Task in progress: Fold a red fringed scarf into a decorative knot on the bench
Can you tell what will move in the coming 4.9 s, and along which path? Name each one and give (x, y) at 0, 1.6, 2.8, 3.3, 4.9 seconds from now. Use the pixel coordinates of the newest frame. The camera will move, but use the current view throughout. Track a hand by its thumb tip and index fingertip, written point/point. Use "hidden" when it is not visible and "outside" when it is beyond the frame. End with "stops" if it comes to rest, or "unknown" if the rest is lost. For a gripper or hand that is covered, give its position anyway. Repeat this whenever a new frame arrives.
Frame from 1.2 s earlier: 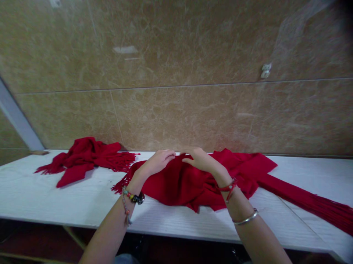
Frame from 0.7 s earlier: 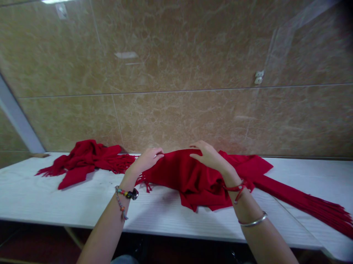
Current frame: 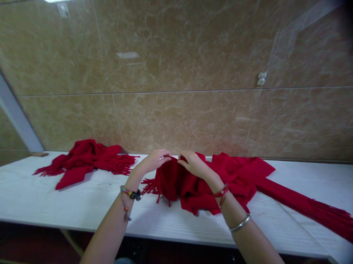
red fringed scarf: (189, 185) (208, 182) (200, 186) (200, 187) (182, 187)
left hand: (170, 159)/(172, 161) (155, 156)/(157, 155) (187, 157)/(192, 154) (180, 159)/(182, 163) (149, 150)/(149, 151)

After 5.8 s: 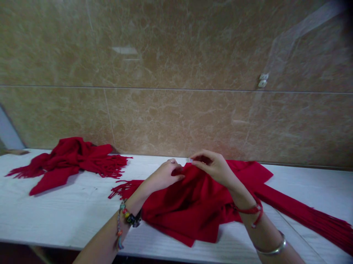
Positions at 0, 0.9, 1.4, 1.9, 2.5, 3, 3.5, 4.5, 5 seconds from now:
red fringed scarf: (188, 204) (181, 203) (181, 205) (179, 203) (181, 205) (183, 201) (181, 208) (177, 193) (176, 212)
left hand: (184, 175)/(184, 174) (173, 164)/(177, 165) (168, 167)/(175, 166) (153, 160)/(159, 163) (166, 164)/(167, 170) (150, 159)/(153, 163) (162, 164)/(163, 170) (127, 144)/(130, 150) (164, 163)/(167, 168)
right hand: (192, 162)/(189, 160) (184, 165)/(178, 159) (183, 167)/(179, 168) (180, 174)/(183, 175) (178, 177)/(180, 177) (191, 168)/(189, 169) (168, 193)/(167, 172) (208, 150)/(209, 157) (165, 180)/(162, 164)

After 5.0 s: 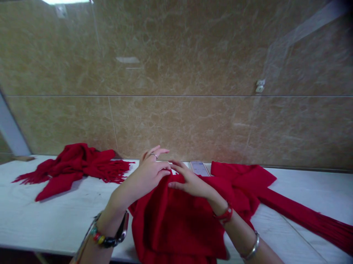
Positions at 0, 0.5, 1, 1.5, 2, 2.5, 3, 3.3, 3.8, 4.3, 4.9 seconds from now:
red fringed scarf: (179, 216) (179, 209) (179, 212) (180, 211) (176, 204) (181, 208) (177, 196) (175, 199) (172, 193) (174, 189) (179, 197)
left hand: (167, 168)/(170, 173) (157, 159)/(159, 162) (163, 163)/(165, 167) (161, 163)/(163, 166) (138, 150)/(140, 151) (160, 207)/(171, 177) (148, 179)/(145, 154) (176, 173)/(180, 166) (160, 154)/(160, 156) (145, 148)/(147, 148) (177, 171)/(179, 161)
right hand: (168, 185)/(164, 169) (184, 167)/(186, 169) (182, 174)/(186, 168) (191, 171)/(189, 172) (189, 163)/(192, 165) (202, 151)/(203, 151) (190, 164)/(191, 164) (185, 167)/(184, 167) (181, 173)/(185, 170) (190, 160)/(192, 162) (188, 166)/(185, 159)

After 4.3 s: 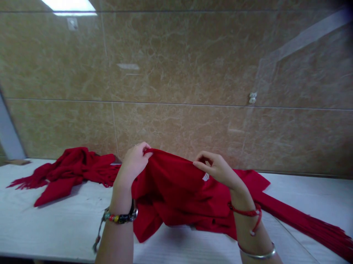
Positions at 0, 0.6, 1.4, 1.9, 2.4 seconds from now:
red fringed scarf: (179, 192) (183, 200) (188, 199) (190, 195) (191, 198)
left hand: (151, 153)/(152, 153) (181, 175)/(182, 165) (180, 170)/(180, 163) (174, 161)/(174, 164) (177, 160)/(180, 165)
right hand: (193, 165)/(195, 166) (191, 171)/(188, 164) (191, 171)/(188, 170) (193, 171)/(196, 172) (196, 171)/(197, 173)

